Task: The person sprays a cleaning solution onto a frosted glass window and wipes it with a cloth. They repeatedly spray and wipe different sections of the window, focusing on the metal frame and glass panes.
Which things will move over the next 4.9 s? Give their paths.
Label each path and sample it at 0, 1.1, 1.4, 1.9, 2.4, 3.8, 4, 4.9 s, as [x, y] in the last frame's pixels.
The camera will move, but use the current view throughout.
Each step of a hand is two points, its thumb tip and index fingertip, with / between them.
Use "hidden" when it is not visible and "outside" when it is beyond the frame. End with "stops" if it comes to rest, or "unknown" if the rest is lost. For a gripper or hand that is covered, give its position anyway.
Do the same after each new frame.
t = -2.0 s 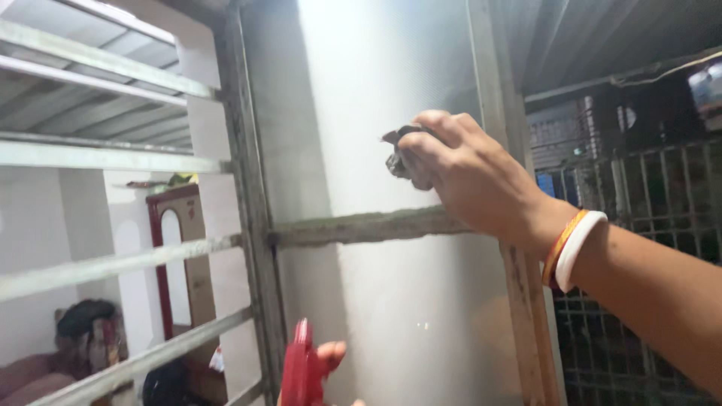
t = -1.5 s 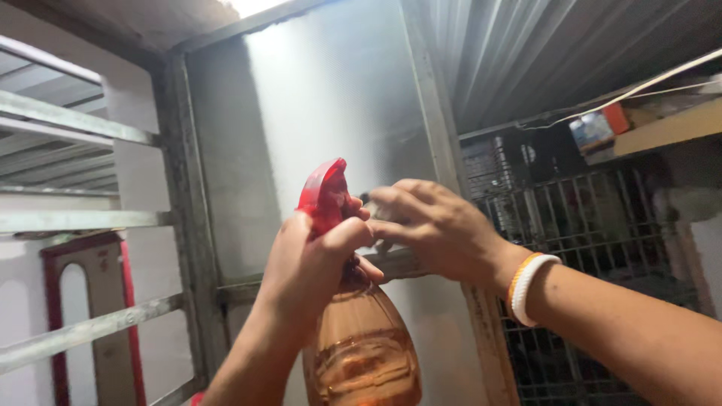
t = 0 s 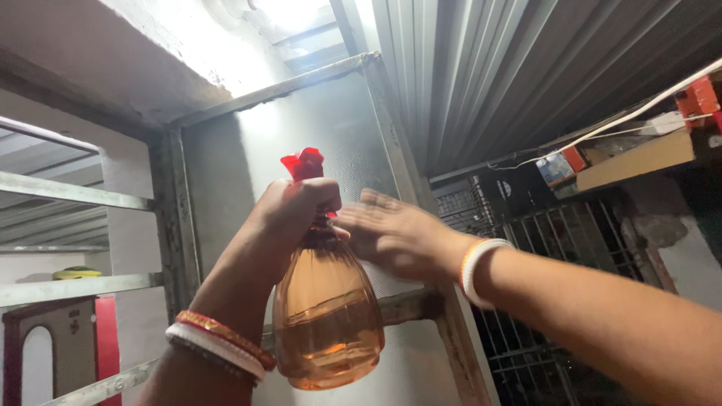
amber spray bottle with red trigger: [323, 288] [295, 326] [288, 300] [308, 315] [295, 327] [296, 333] [299, 327] [304, 341]
crumpled grey cloth: hidden [334, 133] [343, 139] [357, 149] [320, 200] [274, 174] [321, 109] [323, 103]
left hand: [336, 192]/[333, 204] [299, 237]/[299, 245] [297, 210]/[302, 216] [309, 225]/[314, 236] [301, 293]/[301, 255] [313, 340]/[312, 296] [315, 341]/[315, 297] [317, 344]/[318, 302]
right hand: [372, 253]/[345, 233] [319, 180]/[316, 133] [310, 277]/[296, 231] [349, 191]/[339, 150] [327, 242]/[312, 197] [261, 215]/[262, 174] [303, 152]/[310, 126] [304, 143]/[308, 103]

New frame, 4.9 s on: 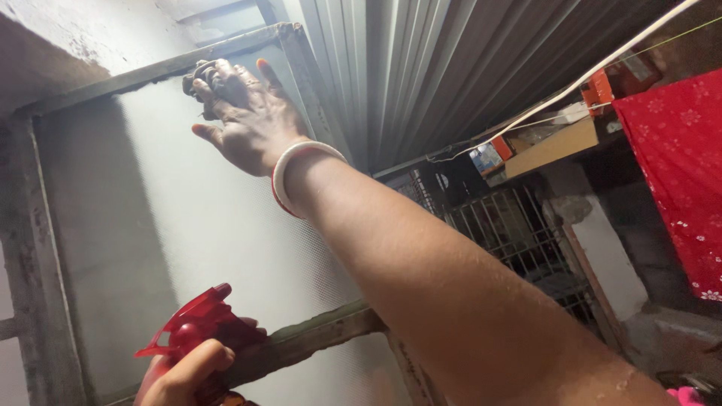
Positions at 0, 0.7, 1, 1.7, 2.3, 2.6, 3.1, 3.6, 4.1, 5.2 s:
amber spray bottle with red trigger: [203, 361] [134, 371] [80, 346] [52, 305] [48, 324] [103, 331] [151, 351] [162, 350] [166, 347] [197, 326]
crumpled grey cloth: [212, 86] [190, 194] [169, 274] [176, 223] [182, 184] [175, 269] [215, 227] [226, 211] [239, 199] [252, 207]
left hand: [219, 362]/[219, 314] [125, 296]/[139, 272] [94, 247]/[125, 246] [73, 189]/[94, 195] [81, 211]/[97, 215] [124, 214]/[132, 229] [168, 239]/[168, 257] [173, 244]/[177, 259] [175, 240]/[179, 258] [204, 224]/[201, 240]
right hand: [189, 132]/[195, 84] [191, 249]/[171, 198] [185, 328]/[151, 277] [134, 348]/[103, 291] [170, 242]/[175, 183] [184, 322]/[172, 274] [218, 286]/[197, 229] [231, 280]/[214, 225] [237, 261]/[237, 221] [251, 250]/[238, 216]

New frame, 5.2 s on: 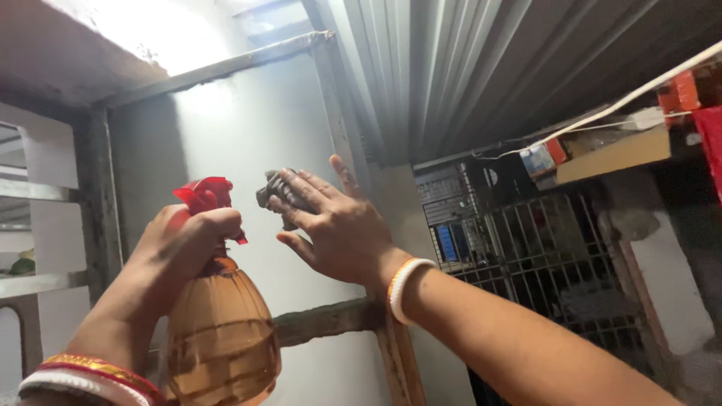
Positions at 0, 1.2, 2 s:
amber spray bottle with red trigger: [221, 307] [187, 308] [194, 350]
crumpled grey cloth: [282, 194] [275, 241] [282, 172]
left hand: [231, 210]/[231, 225] [213, 208]/[224, 209] [220, 240]/[232, 250]
right hand: [279, 237]/[268, 202] [293, 273]/[268, 253] [302, 209]/[276, 182]

